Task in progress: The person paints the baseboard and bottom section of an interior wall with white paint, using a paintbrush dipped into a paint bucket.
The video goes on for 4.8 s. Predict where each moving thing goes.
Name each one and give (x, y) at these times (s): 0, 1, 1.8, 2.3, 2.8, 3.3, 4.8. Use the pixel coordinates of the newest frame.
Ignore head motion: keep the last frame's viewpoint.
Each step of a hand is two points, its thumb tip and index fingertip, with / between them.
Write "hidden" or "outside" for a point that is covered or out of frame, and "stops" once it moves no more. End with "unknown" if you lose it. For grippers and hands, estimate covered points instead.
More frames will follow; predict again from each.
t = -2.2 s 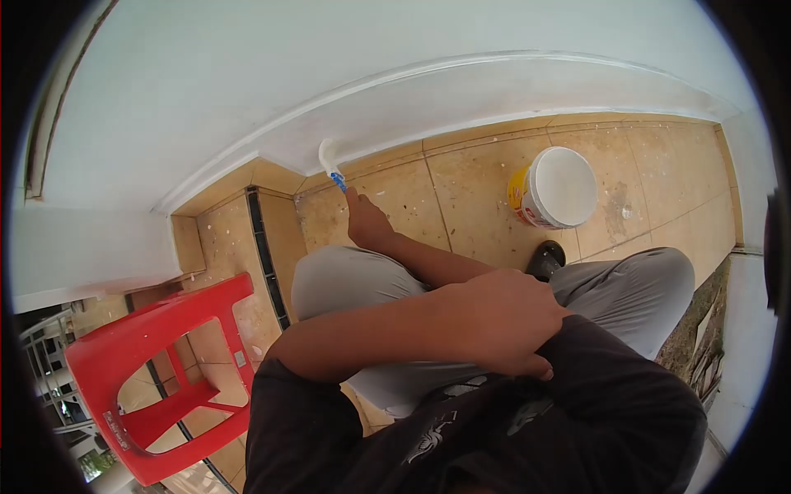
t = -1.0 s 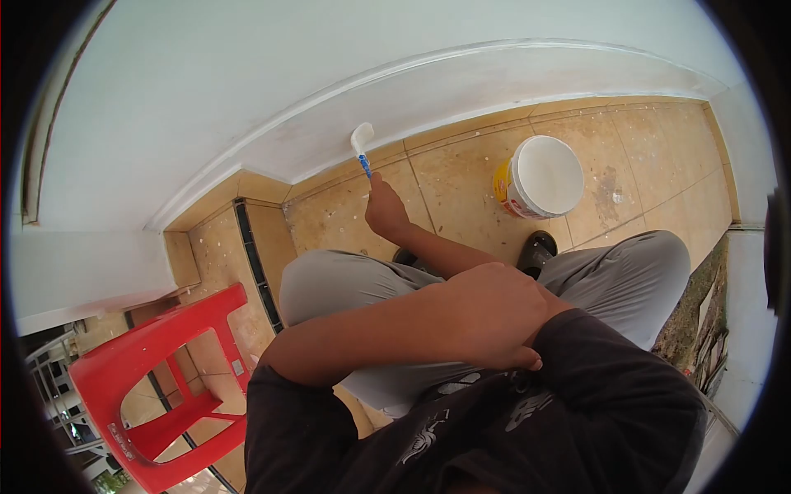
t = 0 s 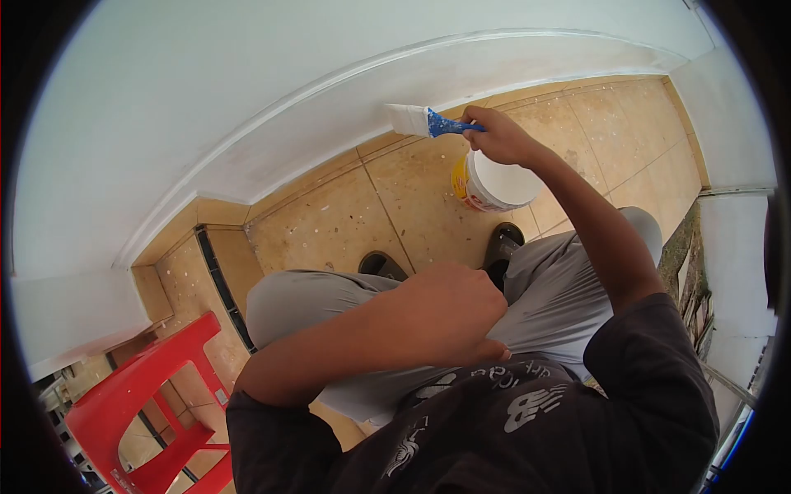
paintbrush with blue handle: (435, 123) (529, 157) (536, 156) (528, 157) (543, 158) (550, 178) (416, 127)
left hand: (502, 354)/(471, 324) (524, 340)/(494, 316) (524, 344)/(492, 317) unknown
right hand: (467, 134)/(467, 131) (551, 152)/(546, 150) (561, 152)/(558, 152) (530, 135)/(538, 143) (548, 131)/(553, 140) (576, 189)/(564, 183) (415, 172)/(422, 152)

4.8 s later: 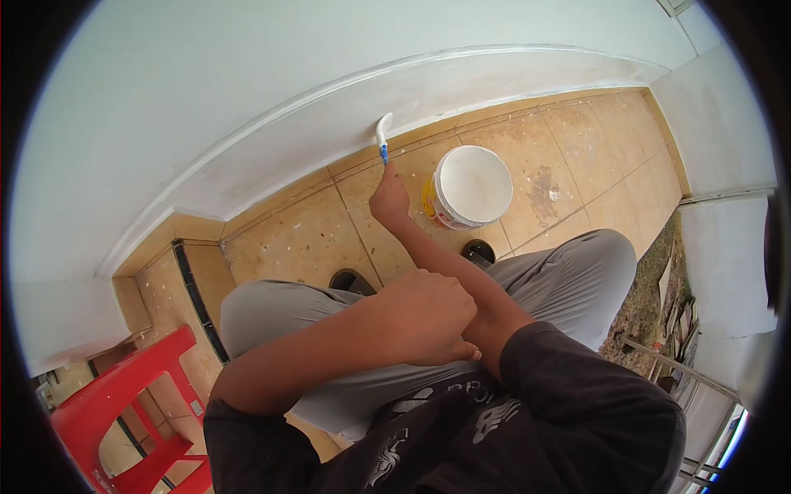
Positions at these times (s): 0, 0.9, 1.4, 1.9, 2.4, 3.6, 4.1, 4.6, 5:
paintbrush with blue handle: (383, 147) (377, 150) (254, 228) (367, 162) (292, 183) (320, 170) (283, 193) (254, 217) (377, 160)
left hand: (470, 351)/(440, 326) (468, 355)/(440, 331) (430, 351)/(429, 318) (431, 362)/(428, 331) (424, 352)/(419, 322) (431, 353)/(421, 324) (436, 355)/(424, 327) (437, 344)/(429, 314) (433, 350)/(428, 319)
right hand: (381, 191)/(388, 172) (371, 190)/(379, 171) (287, 253)/(280, 238) (360, 199)/(363, 187) (318, 213)/(313, 199) (333, 204)/(331, 191) (288, 233)/(287, 218) (284, 241)/(276, 227) (381, 195)/(383, 183)

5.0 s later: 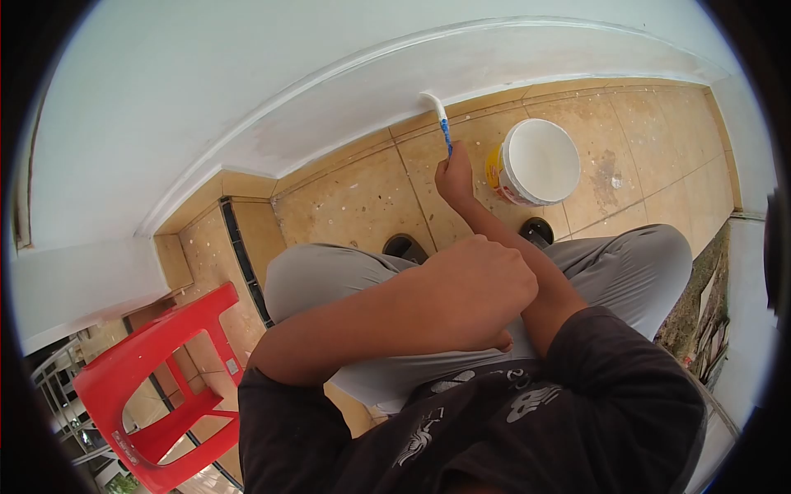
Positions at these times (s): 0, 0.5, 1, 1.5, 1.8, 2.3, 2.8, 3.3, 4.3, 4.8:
paintbrush with blue handle: (444, 125) (356, 157) (497, 118) (535, 95) (590, 120) (612, 160) (616, 163) (615, 169) (625, 181) (640, 192)
white and yellow paint bucket: (534, 163) (534, 163) (534, 163) (534, 163) (534, 163) (531, 163) (559, 168) (595, 175) stops
left hand: (495, 338)/(493, 304) (512, 337)/(511, 302) (510, 347)/(510, 310) (529, 328)/(523, 290) (494, 217)/(469, 197) (495, 139)/(503, 151) (524, 146)/(535, 156) (574, 158)/(581, 173) (569, 188)/(539, 149) (548, 168)/(510, 116)
right hand: (446, 161)/(449, 149) (376, 194)/(373, 177) (533, 127)/(532, 124) (557, 114)/(555, 113) (617, 129)/(616, 132) (627, 162)/(627, 162) (631, 165)/(631, 165) (627, 173)/(628, 170) (639, 180)/(637, 178) (656, 191)/(649, 188)

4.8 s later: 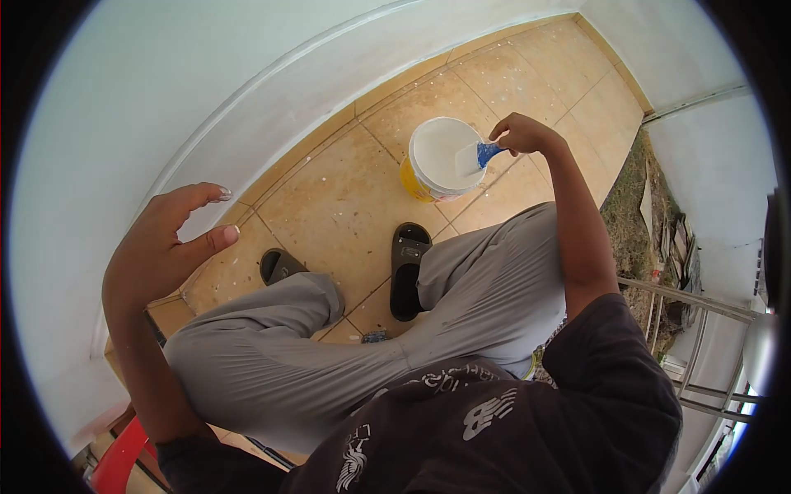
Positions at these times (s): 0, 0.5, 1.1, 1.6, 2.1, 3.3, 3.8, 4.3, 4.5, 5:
paintbrush with blue handle: (484, 153) (494, 163) (504, 159) (499, 154) (498, 153) (500, 156) (495, 145) (371, 88) (358, 127) (246, 201)
left hand: (234, 231)/(217, 196) (231, 245)/(216, 219) (239, 249)/(223, 226) (237, 251)/(224, 230) (237, 252)/(221, 229) (237, 251)/(223, 231) (232, 252)/(216, 228) (224, 251)/(214, 235) (216, 249)/(207, 236) (214, 234)/(208, 222)
right hand: (502, 143)/(496, 143) (512, 149)/(507, 152) (531, 144)/(522, 146) (526, 151)/(519, 149) (525, 152)/(519, 146) (523, 156)/(519, 154) (515, 149)/(514, 150) (371, 115)/(376, 115) (362, 151)/(368, 144) (274, 219)/(268, 209)

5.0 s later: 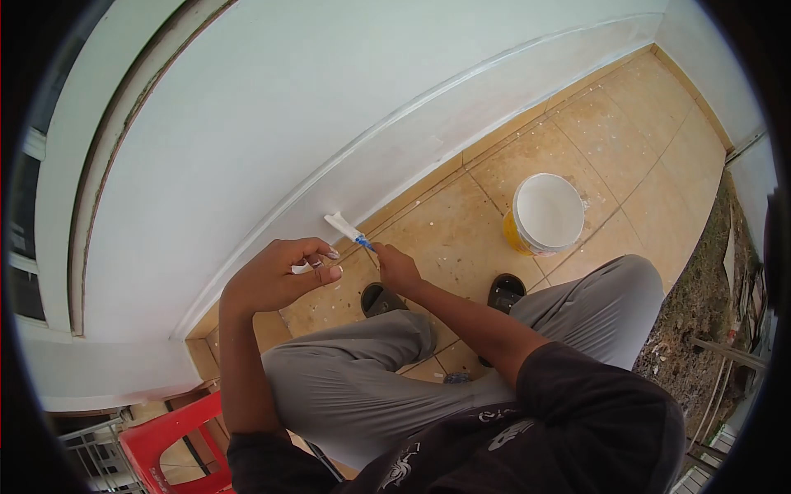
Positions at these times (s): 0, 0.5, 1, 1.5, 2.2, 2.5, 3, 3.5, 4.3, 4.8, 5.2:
paintbrush with blue handle: (358, 238) (455, 164) (408, 179) (378, 208) (451, 165) (390, 219) (485, 163) (382, 226) (383, 214) (456, 157) (422, 189)
left hand: (337, 273)/(330, 260) (323, 265)/(319, 256) (322, 263)/(318, 260) (325, 262)/(321, 256) (331, 262)/(326, 256) (338, 260)/(332, 254) (336, 260)/(330, 254) (348, 257)/(340, 251) stops
right hand: (383, 258)/(378, 248) (457, 189)/(458, 181) (425, 203)/(423, 193) (397, 234)/(391, 218) (456, 192)/(457, 183) (412, 236)/(407, 226) (479, 186)/(482, 181) (407, 241)/(399, 231) (409, 228)/(403, 217) (461, 183)/(462, 173) (437, 211)/(435, 201)

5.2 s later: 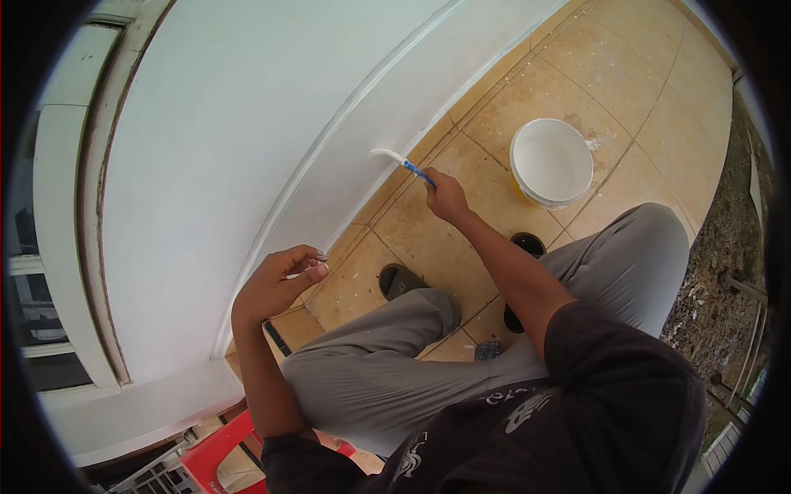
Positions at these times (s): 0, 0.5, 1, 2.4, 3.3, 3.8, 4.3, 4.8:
paintbrush with blue handle: (408, 164) (392, 195) (454, 135) (320, 285) (567, 157) (556, 155) stops
left hand: (324, 269)/(321, 263) (322, 268)/(319, 264) (314, 275)/(311, 269) (137, 317)/(161, 307) (284, 302)/(277, 279) (304, 284)/(296, 259) (293, 287)/(287, 263) (292, 288)/(287, 263)
right hand: (429, 184)/(425, 174) (414, 212)/(409, 203) (458, 161)/(458, 151) (340, 292)/(333, 286) (585, 150)/(591, 151) (572, 154)/(568, 150) stops

